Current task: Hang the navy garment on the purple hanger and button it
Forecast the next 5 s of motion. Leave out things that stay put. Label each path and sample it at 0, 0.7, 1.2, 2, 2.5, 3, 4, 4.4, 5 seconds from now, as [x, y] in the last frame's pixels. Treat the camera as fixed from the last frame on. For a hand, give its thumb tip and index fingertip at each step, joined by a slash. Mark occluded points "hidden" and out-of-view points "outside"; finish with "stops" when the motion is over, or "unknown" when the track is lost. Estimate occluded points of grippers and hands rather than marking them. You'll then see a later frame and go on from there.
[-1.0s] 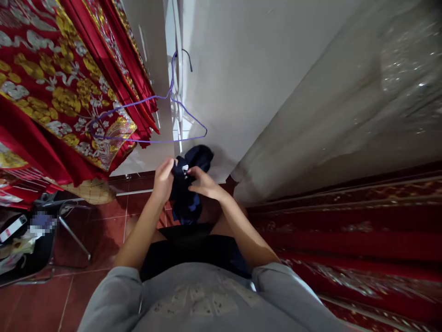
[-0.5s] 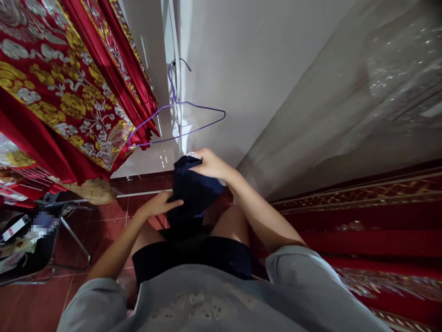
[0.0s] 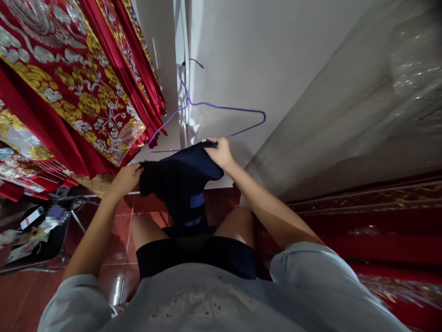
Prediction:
navy garment: [181, 180] [197, 164] [210, 155] [199, 141] [187, 204] [189, 151] [181, 159] [180, 156] [193, 154]
purple wire hanger: [197, 122] [194, 116] [191, 116] [171, 111] [177, 162] [209, 104] [191, 120] stops
left hand: [144, 169]/[143, 176] [153, 133]/[157, 129] [153, 118]/[154, 124] [151, 127]/[147, 125] [202, 141]/[185, 145] [150, 137]/[165, 141] [167, 176]/[163, 175] [149, 183]/[140, 178] [188, 185]/[188, 185]
right hand: [204, 146]/[211, 149] [235, 128]/[241, 110] unknown

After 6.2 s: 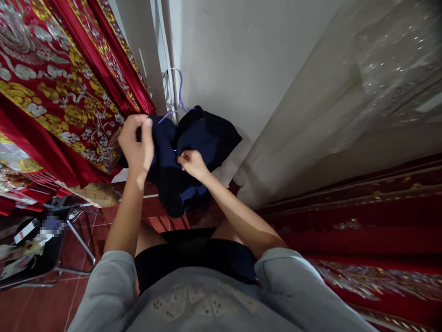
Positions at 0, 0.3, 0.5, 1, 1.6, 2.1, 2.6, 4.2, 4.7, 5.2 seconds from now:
navy garment: [190, 152] [176, 157] [187, 167] [185, 193] [180, 182] [188, 177] [187, 178] [191, 168] [194, 162] [199, 148]
purple wire hanger: [181, 127] [181, 127] [181, 127] [181, 127] [181, 127] [181, 127] [181, 127] [178, 127] [183, 126] [181, 103]
left hand: [143, 121]/[145, 125] [126, 162]/[136, 170] [151, 175]/[154, 178] [180, 173]/[183, 169] [154, 187]/[151, 193] [155, 171]/[153, 175] [154, 176]/[148, 181] [160, 123]/[159, 119] [147, 133]/[148, 130] [149, 108]/[158, 111]
right hand: [179, 156]/[181, 162] [181, 169]/[185, 174] [185, 178]/[189, 182] [180, 172]/[184, 172] [192, 151]/[187, 150] [211, 142]/[214, 145] [210, 144]/[217, 146] unknown

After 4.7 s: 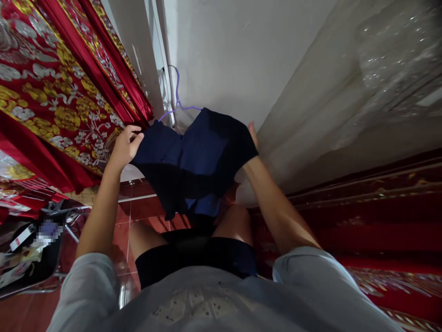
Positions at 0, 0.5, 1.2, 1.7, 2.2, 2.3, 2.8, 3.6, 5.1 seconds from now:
navy garment: [193, 161] [199, 149] [159, 193] [180, 152] [183, 160] [180, 156] [174, 156] [183, 155] [182, 155]
purple wire hanger: [181, 125] [178, 101] [147, 170] [165, 100] [170, 126] stops
left hand: [144, 134]/[145, 131] [145, 109]/[154, 110] [143, 160]/[142, 166] [161, 160]/[162, 145] [172, 177]/[172, 175] [174, 180]/[173, 180] [178, 183]/[166, 180] [182, 190]/[183, 193] [146, 174]/[151, 182]

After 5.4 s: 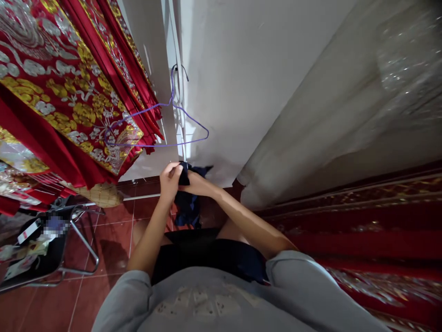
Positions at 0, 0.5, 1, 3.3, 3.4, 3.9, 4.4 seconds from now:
navy garment: [188, 196] [193, 175] [183, 176] [199, 166] [205, 150] [191, 195] [190, 165]
purple wire hanger: [166, 124] [166, 124] [166, 124] [186, 125] [179, 115] [174, 154] [212, 120]
left hand: [179, 165]/[179, 165] [177, 186]/[176, 189] [139, 165]/[140, 168] [154, 127]/[154, 130] [158, 120]/[155, 124] [190, 142]/[193, 148] unknown
right hand: [179, 185]/[175, 176] [195, 134]/[189, 129] [205, 138]/[218, 142] [264, 105]/[235, 118] [274, 84]/[233, 104] [190, 174]/[192, 144] [226, 137]/[243, 114]

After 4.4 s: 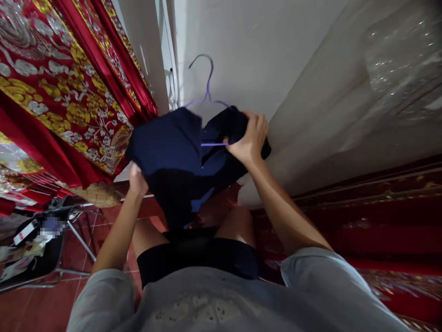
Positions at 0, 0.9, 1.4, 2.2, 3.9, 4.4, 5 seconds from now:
navy garment: [186, 164] [177, 162] [194, 156] [189, 156] [196, 163] [182, 155] [186, 193]
purple wire hanger: [207, 120] [186, 122] stops
right hand: [221, 137]/[238, 114] [187, 178]/[194, 189] [190, 179]/[194, 190] [195, 184]/[195, 180] [197, 127]/[199, 136] [185, 163]/[190, 168] [178, 183]/[178, 171]

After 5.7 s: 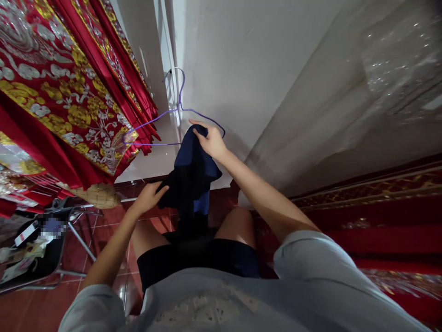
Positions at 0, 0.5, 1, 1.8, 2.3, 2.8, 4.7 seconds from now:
navy garment: [192, 175] [184, 179] [184, 174] [207, 160] [202, 163] [203, 145] [193, 160]
purple wire hanger: [174, 126] [174, 126] [190, 124] [185, 122] [186, 125] [202, 93] [176, 131]
left hand: [169, 187]/[167, 194] [144, 167]/[145, 171] [137, 151]/[136, 154] [145, 131]/[148, 135] [144, 136]/[146, 138] [155, 118]/[157, 104] [170, 163]/[175, 158]
right hand: [193, 131]/[188, 128] [206, 144]/[213, 149] [209, 146]/[212, 151] [242, 115]/[237, 130] unknown

